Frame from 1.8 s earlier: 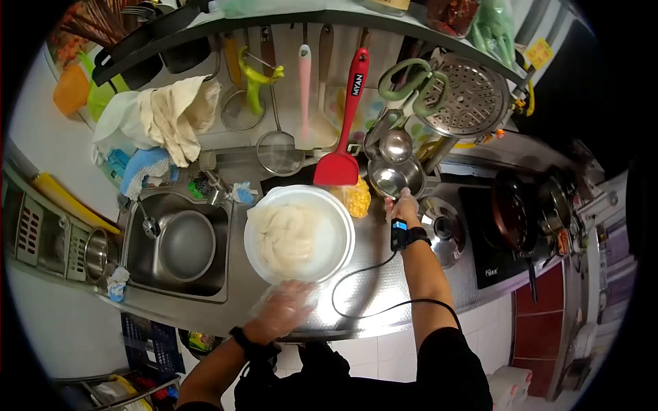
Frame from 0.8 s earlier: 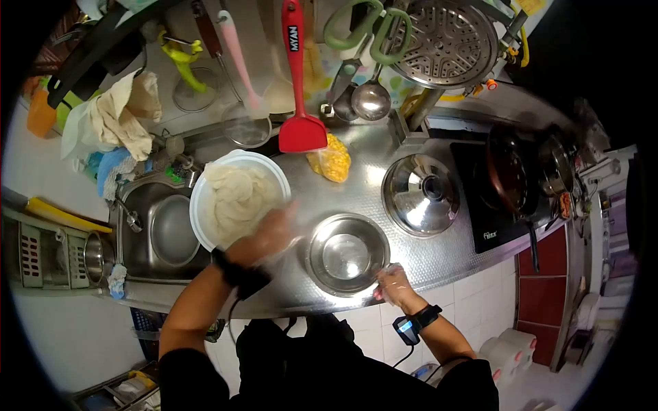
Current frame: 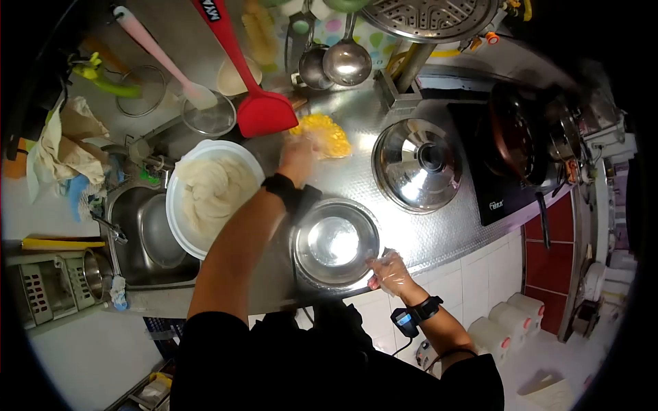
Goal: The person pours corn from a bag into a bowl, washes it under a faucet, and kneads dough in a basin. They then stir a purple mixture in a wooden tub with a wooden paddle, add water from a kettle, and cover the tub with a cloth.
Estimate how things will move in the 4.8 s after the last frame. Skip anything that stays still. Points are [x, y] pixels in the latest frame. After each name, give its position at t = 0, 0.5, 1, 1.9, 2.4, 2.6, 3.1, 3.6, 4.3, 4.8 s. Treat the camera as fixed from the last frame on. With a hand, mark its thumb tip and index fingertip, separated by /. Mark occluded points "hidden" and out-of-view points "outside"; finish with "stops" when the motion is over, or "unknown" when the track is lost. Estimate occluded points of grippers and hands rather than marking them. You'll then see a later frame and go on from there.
clear plastic bag: [321, 138] [309, 271] [232, 339] [251, 296] [255, 299] [252, 301] [252, 298] [249, 305] [257, 302] [250, 295]
yellow corn kernels: [323, 137] [314, 270] [242, 345] [247, 305] [254, 306] [256, 307] [255, 305] [252, 311] [261, 311] [251, 302]
left hand: [312, 145]/[313, 148] [282, 289]/[297, 265] [220, 346]/[218, 328] [237, 281]/[236, 273] [245, 287]/[244, 274] [240, 289]/[242, 275] [236, 281]/[237, 272] [234, 291]/[235, 278] [247, 296]/[241, 279] [234, 279]/[236, 270]
right hand: [368, 260]/[370, 267] [332, 309]/[362, 286] [233, 340]/[230, 335] [242, 298]/[246, 291] [248, 289]/[251, 286] [242, 292]/[248, 286] [238, 289]/[245, 285] [238, 283]/[244, 277] [249, 293]/[256, 288] [255, 291]/[253, 281]

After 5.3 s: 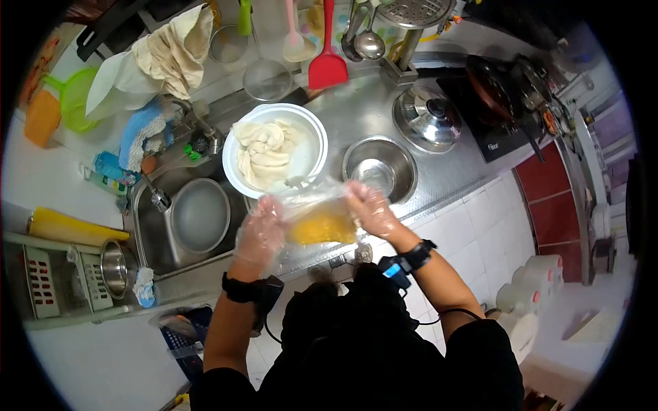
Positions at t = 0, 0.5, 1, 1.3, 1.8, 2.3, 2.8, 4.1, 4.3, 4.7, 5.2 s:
clear plastic bag: [319, 215] [390, 175] [388, 182] [376, 176] [379, 178] [388, 167] [391, 168] [390, 166] [384, 174] [387, 174] [369, 178]
yellow corn kernels: [322, 227] [398, 193] [399, 182] [383, 173] [385, 178] [393, 168] [392, 169] [398, 168] [394, 173] [401, 172] [392, 170]
left hand: [272, 214]/[274, 201] [348, 179]/[376, 177] [374, 179]/[377, 178] [368, 179]/[355, 176] [366, 178]/[363, 180] [372, 174]/[373, 170] [385, 172]/[375, 162] [388, 164]/[386, 155] [373, 148]/[380, 148] [383, 164]/[374, 165] [375, 161]/[373, 160]
right hand: [343, 196]/[337, 196] [420, 134]/[419, 132] [407, 146]/[394, 155] [405, 150]/[400, 146] [401, 157]/[400, 158] [423, 146]/[421, 150] [423, 148]/[419, 140] [419, 130]/[412, 123] [410, 143]/[407, 136] [409, 132]/[409, 122] [389, 168]/[387, 164]

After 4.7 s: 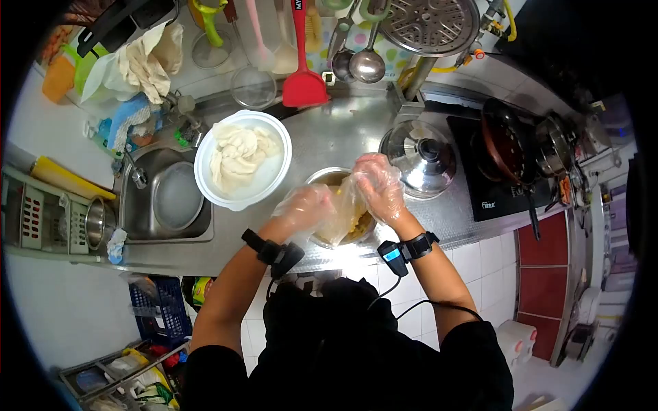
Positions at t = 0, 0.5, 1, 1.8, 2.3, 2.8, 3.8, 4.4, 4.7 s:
stainless steel bowl: [340, 207] [340, 207] [340, 207] [340, 207] [340, 207] [340, 207] [313, 227] [160, 224] [159, 205]
clear plastic bag: [341, 211] [325, 209] [332, 201] [338, 200] [342, 191] [349, 183] [345, 132] stops
yellow corn kernels: [344, 216] [341, 210] [334, 218] [336, 222] [335, 224] [334, 221] [306, 231] [156, 227] [153, 208]
metal faucet handle: [194, 135] [194, 135] [194, 135] [194, 135] [194, 135] [194, 135] [194, 135] [184, 140] [217, 132]
left hand: [328, 203]/[321, 201] [317, 198]/[317, 196] [301, 184]/[301, 182] [316, 209]/[322, 191] [328, 196]/[330, 173] [309, 221]/[308, 200] [281, 247]/[286, 241] [156, 257]/[153, 247] [152, 235]/[147, 225]
right hand: [360, 176]/[362, 166] [337, 207]/[337, 202] [363, 208]/[359, 205] [360, 186]/[356, 188] [361, 193]/[355, 180] [368, 177]/[365, 183] [368, 157]/[372, 157] [187, 165]/[193, 162] [228, 149]/[228, 138]

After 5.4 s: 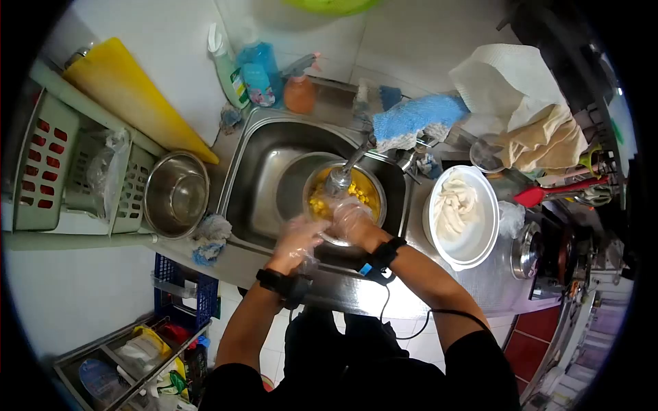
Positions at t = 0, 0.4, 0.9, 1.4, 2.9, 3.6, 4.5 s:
yellow corn kernels: [337, 201] [326, 206] [324, 206] [325, 208] [333, 199] [333, 202] [331, 208]
left hand: [323, 228]/[324, 219] [315, 232]/[313, 222] [314, 226]/[312, 222] [314, 226]/[312, 222] [304, 224]/[297, 213] [316, 244]/[319, 228] [320, 244]/[320, 227]
right hand: [328, 216]/[335, 204] [330, 203]/[332, 199] [334, 206]/[338, 205] [337, 222]/[346, 206] [340, 226]/[342, 199] [329, 209]/[344, 194] [332, 216]/[334, 212]

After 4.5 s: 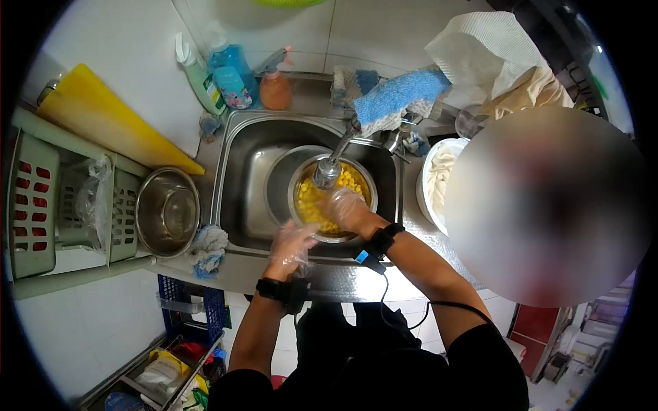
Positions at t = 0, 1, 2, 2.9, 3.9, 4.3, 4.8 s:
stainless steel bowl: [332, 197] [328, 191] [338, 189] [342, 198] [520, 292] [556, 264] [547, 228]
yellow corn kernels: [324, 200] [322, 196] [328, 198] [326, 204] [474, 288] [522, 255] [523, 218]
left hand: [319, 238]/[316, 221] [314, 227]/[313, 219] [318, 239]/[319, 223] [306, 242]/[304, 232] [444, 317]/[444, 310] [498, 270]/[497, 264] [504, 232]/[501, 222]
right hand: [326, 208]/[327, 204] [332, 212]/[338, 206] [351, 197]/[345, 181] [391, 162]/[394, 163] [520, 256]/[516, 252] [560, 248]/[543, 239] [541, 232]/[537, 244]

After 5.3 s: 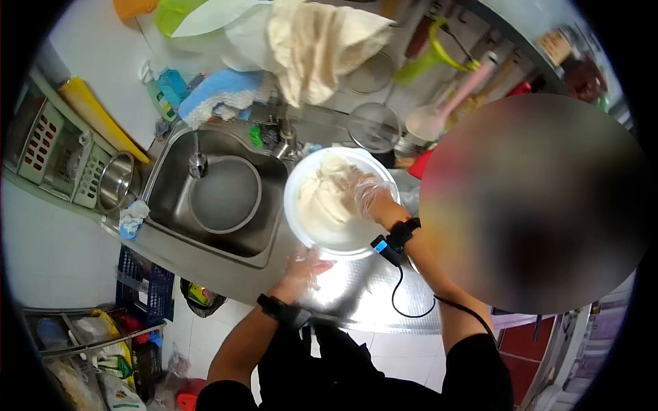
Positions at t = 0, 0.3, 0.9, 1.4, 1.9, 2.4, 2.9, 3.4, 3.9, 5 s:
stainless steel bowl: [446, 260] [431, 268] [361, 294] stops
white plastic basin: [341, 202] [334, 222] [323, 253] stops
white dough: [331, 192] [328, 214] [339, 243] [327, 245] [327, 241] [348, 235] [326, 243] [325, 244] [362, 218] [320, 250]
left hand: [317, 248]/[317, 245] [293, 258]/[298, 251] [299, 266]/[300, 229] [301, 258]/[307, 240] [312, 265]/[317, 247] [303, 249]/[325, 233] [297, 254]/[317, 239] [310, 256]/[314, 232] [311, 243]/[318, 240] [318, 241]/[311, 224]
right hand: [356, 200]/[340, 177] [344, 226]/[337, 211] [358, 259]/[369, 241] [341, 263]/[340, 247] [327, 259]/[326, 240] [366, 246]/[367, 231] [341, 262]/[346, 246] [335, 253]/[330, 236] [408, 242]/[414, 208] [355, 248]/[320, 241]

